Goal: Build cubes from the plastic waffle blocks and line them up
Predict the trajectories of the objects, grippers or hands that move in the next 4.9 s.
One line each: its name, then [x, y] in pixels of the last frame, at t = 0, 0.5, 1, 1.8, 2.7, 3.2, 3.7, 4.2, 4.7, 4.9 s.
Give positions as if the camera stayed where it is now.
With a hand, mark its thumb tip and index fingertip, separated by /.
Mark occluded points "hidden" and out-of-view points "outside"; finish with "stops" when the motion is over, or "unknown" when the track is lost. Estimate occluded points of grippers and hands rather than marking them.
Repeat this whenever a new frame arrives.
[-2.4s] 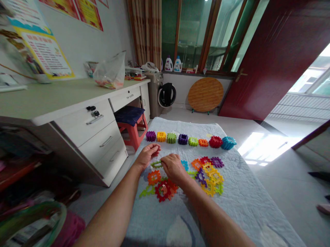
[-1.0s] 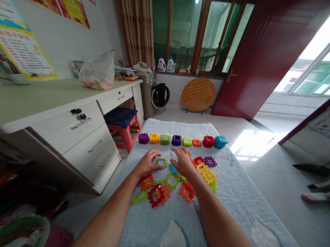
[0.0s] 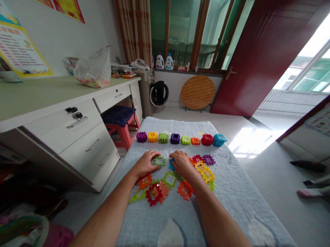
green square waffle block: [160, 161] [160, 159] [162, 159] [163, 160] [166, 157] [165, 134] [181, 140] [186, 140] stops
left hand: [160, 168]/[162, 156] [160, 165]/[162, 152] [161, 164]/[162, 150] [157, 157]/[161, 154] [155, 157]/[160, 155] [154, 158]/[159, 155] [156, 159]/[159, 155] stops
right hand: [173, 161]/[169, 158] [175, 160]/[170, 158] [164, 167]/[163, 155] [165, 166]/[164, 151] [168, 163]/[167, 148] [165, 138]/[164, 127] [177, 142]/[175, 133] [207, 158]/[201, 154] [206, 159]/[205, 154] [205, 158]/[204, 153]

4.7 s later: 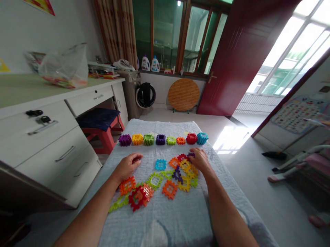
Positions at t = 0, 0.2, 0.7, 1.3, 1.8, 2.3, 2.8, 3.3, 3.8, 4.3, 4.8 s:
red square waffle block: [182, 158] [182, 158] [178, 159] [177, 159] [184, 151] [178, 159] stops
right hand: [191, 157]/[189, 152] [189, 156]/[188, 151] [180, 161]/[178, 155] [181, 163]/[178, 156] [185, 154]/[182, 150] [180, 160]/[178, 156] [178, 159]/[179, 154] [180, 157]/[177, 154] [185, 155]/[180, 152] [162, 170]/[158, 166] [159, 167]/[158, 168]

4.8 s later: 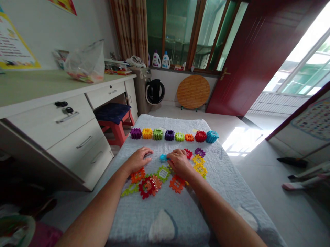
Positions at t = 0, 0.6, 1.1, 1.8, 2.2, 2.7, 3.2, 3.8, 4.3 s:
blue square waffle block: [164, 158] [182, 149] [188, 150] [217, 133] [212, 135] stops
right hand: [168, 161]/[166, 162] [188, 146]/[185, 149] [192, 145]/[189, 146] [222, 128]/[222, 127] [217, 130]/[215, 130] [209, 133]/[216, 129] [211, 133]/[216, 128] [195, 154]/[199, 149] [196, 152]/[197, 145]

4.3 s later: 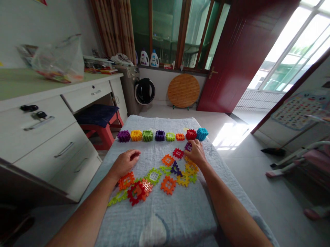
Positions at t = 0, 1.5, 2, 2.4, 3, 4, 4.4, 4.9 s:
purple square waffle block: [189, 146] [153, 154] [145, 155] [146, 157] [120, 139] [124, 133] stops
orange square waffle block: [126, 181] [126, 181] [126, 181] [126, 181] [126, 181] [126, 181] [126, 181] [128, 173]
left hand: [140, 157]/[141, 154] [138, 157]/[142, 154] [143, 163]/[144, 149] [146, 164]/[145, 152] [119, 147]/[121, 136] [121, 136]/[124, 129] [122, 144]/[125, 138] [129, 177]/[131, 176]
right hand: [187, 151]/[187, 143] [154, 155]/[153, 142] [146, 162]/[143, 147] [180, 149]/[179, 142] [194, 150]/[192, 147] [192, 151]/[190, 149] stops

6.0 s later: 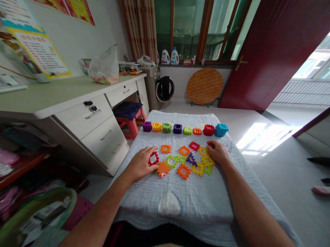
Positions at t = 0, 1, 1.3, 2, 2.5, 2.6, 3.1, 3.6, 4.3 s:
orange square waffle block: [166, 149] [166, 149] [166, 149] [166, 149] [166, 149] [166, 149] [166, 149] [172, 145] [172, 146]
solid orange waffle block: [163, 169] [167, 148] [167, 148] [169, 146] [170, 145] stops
orange square waffle block: [184, 151] [184, 151] [184, 151] [184, 151] [183, 140] [176, 135] [171, 144] stops
left hand: [158, 166]/[159, 149] [164, 154]/[169, 144] [164, 153]/[168, 148] [178, 150]/[184, 145] [180, 141]/[183, 142] [175, 136]/[179, 135] [170, 143]/[172, 141] [172, 150]/[171, 143] [172, 152]/[174, 138]
right hand: [208, 147]/[207, 144] [209, 147]/[206, 145] [209, 147]/[206, 145] [209, 148]/[206, 145] [209, 147]/[206, 145] [209, 147]/[206, 144] [209, 147]/[206, 145] [209, 147]/[206, 145] [182, 148]/[180, 142]

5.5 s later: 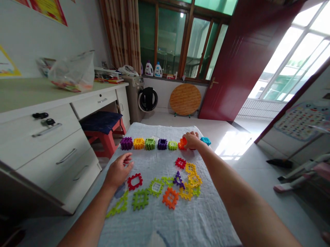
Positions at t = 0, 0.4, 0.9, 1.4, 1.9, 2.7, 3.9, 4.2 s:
yellow square waffle block: [195, 180] [195, 180] [195, 180] [195, 180] [195, 180] [196, 162] stops
purple triangle waffle block: [178, 180] [178, 180] [178, 180] [178, 180] [178, 180] [178, 180] [173, 174] [172, 174]
left hand: [132, 162]/[132, 155] [133, 162]/[132, 156] [133, 163]/[132, 156] [133, 163]/[133, 159] [134, 163]/[133, 159] [137, 166]/[137, 161] [139, 167]/[139, 163] [138, 167]/[139, 163]
right hand: [185, 148]/[183, 140] [184, 149]/[183, 143] [184, 148]/[184, 139] [194, 168]/[192, 164] [199, 168]/[196, 164] [198, 162]/[196, 159] [177, 180]/[177, 173] [193, 166]/[194, 158]

